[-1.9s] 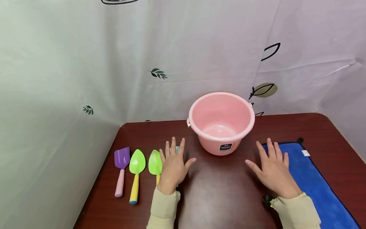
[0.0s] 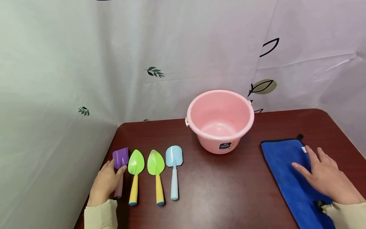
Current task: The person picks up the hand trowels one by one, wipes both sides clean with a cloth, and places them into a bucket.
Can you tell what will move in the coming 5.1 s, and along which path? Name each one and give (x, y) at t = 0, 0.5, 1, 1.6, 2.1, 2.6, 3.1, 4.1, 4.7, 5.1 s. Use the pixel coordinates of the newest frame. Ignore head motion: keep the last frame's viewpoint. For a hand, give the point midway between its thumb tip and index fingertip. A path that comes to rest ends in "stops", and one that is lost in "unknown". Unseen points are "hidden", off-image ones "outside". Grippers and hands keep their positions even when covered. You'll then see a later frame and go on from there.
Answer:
left hand: (114, 165) (112, 172) (112, 171) (115, 177) (117, 178) (116, 178) (117, 176) (114, 173) (114, 171) (114, 169)
right hand: (303, 155) (310, 161) (318, 165) (320, 167) (321, 168) (320, 168) (322, 175) (320, 174) (318, 162) (317, 164)

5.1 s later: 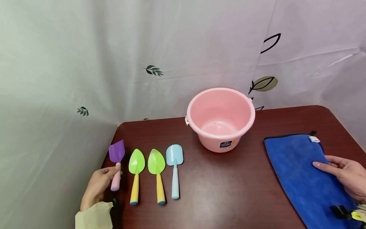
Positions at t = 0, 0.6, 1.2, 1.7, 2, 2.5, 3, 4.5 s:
purple trowel with pink handle: (118, 163) (120, 162) (130, 162) (143, 164) (151, 165) (165, 168) (183, 172) (213, 175)
blue cloth with black trim: (312, 181) (312, 181) (313, 178) (309, 174) (307, 171) (300, 169) (291, 166) (277, 159)
left hand: (115, 169) (117, 167) (126, 168) (139, 171) (147, 171) (161, 176) (178, 182) (209, 182)
right hand: (319, 161) (319, 161) (321, 156) (323, 153) (322, 150) (312, 147) (307, 149) (290, 158)

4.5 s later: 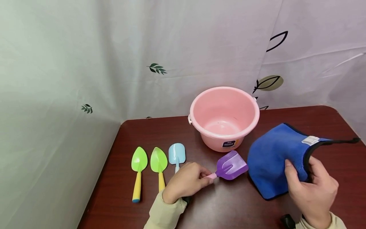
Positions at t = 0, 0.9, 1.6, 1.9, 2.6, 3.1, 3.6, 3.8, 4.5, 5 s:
purple trowel with pink handle: (216, 175) (220, 174) (221, 175) (222, 174) (223, 170) (221, 171) (221, 171) (221, 172) (222, 173) (218, 170)
blue cloth with black trim: (281, 160) (272, 161) (264, 166) (259, 166) (252, 170) (245, 169) (244, 169) (246, 170) (248, 171) (252, 170)
left hand: (211, 182) (213, 181) (215, 184) (212, 182) (210, 176) (206, 180) (210, 182) (213, 180) (211, 176) (207, 175)
right hand: (295, 159) (277, 162) (258, 170) (247, 175) (236, 181) (230, 183) (231, 180) (234, 178) (238, 181) (244, 177)

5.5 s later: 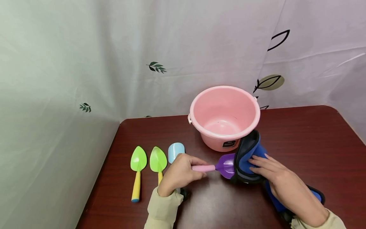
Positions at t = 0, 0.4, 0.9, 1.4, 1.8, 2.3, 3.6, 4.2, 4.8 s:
blue cloth with black trim: (261, 169) (265, 164) (252, 171) (241, 173) (242, 173) (242, 172) (259, 169) (269, 168) (273, 165)
left hand: (204, 174) (204, 174) (209, 176) (205, 175) (208, 175) (208, 176) (200, 174) stops
right hand: (258, 172) (262, 166) (248, 172) (233, 184) (225, 188) (228, 185) (260, 169) (272, 160) (276, 158)

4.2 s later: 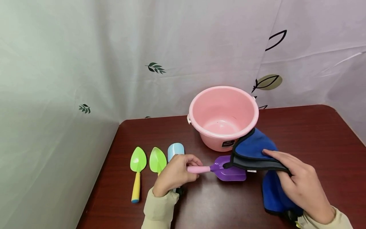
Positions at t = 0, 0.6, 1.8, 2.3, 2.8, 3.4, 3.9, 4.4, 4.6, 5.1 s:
purple trowel with pink handle: (212, 169) (212, 168) (216, 171) (215, 168) (218, 169) (226, 176) (224, 175) (221, 173) stops
blue cloth with black trim: (268, 167) (271, 164) (272, 165) (271, 164) (267, 166) (255, 173) (240, 175) (236, 173) stops
left hand: (196, 174) (197, 173) (200, 178) (200, 175) (203, 175) (212, 182) (213, 182) (211, 178) stops
right hand: (271, 159) (275, 157) (276, 156) (275, 155) (271, 156) (265, 169) (247, 181) (236, 185) (235, 186) (240, 183)

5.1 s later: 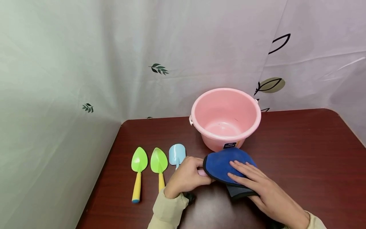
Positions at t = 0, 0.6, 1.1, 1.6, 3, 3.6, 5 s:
purple trowel with pink handle: (221, 174) (218, 171) (217, 169) (223, 172) (223, 173) (222, 172) (210, 166)
blue cloth with black trim: (238, 175) (244, 174) (257, 176) (253, 178) (240, 175) (241, 176) (262, 176)
left hand: (211, 179) (208, 176) (204, 175) (210, 178) (214, 178) (214, 177) (198, 172)
right hand: (241, 186) (250, 181) (262, 172) (269, 171) (241, 189) (247, 188) (271, 176)

